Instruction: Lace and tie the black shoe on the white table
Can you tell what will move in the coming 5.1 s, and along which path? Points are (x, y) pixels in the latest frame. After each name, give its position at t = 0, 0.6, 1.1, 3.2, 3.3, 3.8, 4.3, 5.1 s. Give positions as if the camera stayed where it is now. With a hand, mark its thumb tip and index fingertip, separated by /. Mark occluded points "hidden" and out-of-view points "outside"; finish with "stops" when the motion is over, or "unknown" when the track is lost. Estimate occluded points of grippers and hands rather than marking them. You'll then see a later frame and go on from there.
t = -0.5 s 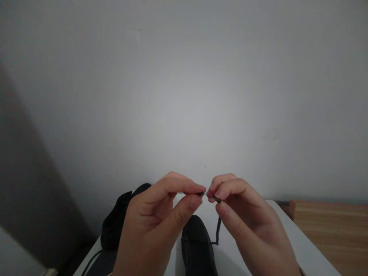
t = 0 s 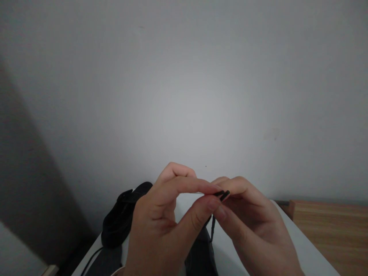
black shoelace: (212, 230) (210, 238) (213, 237) (199, 240) stops
left hand: (213, 195)/(222, 194) (213, 203)/(216, 200) (228, 217)/(233, 211) unknown
right hand: (212, 202)/(211, 199) (207, 204)/(210, 208) (219, 208)/(221, 200) (214, 246)/(220, 250) (214, 248)/(219, 251) (212, 244)/(216, 250) (211, 246)/(211, 252) (210, 272)/(207, 244)

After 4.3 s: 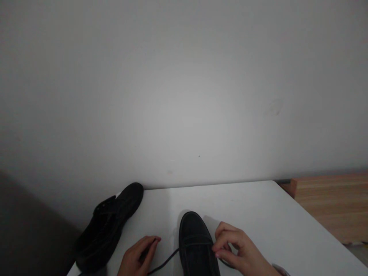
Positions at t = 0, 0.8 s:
right hand: (213, 251)/(213, 256) outside/(208, 248)

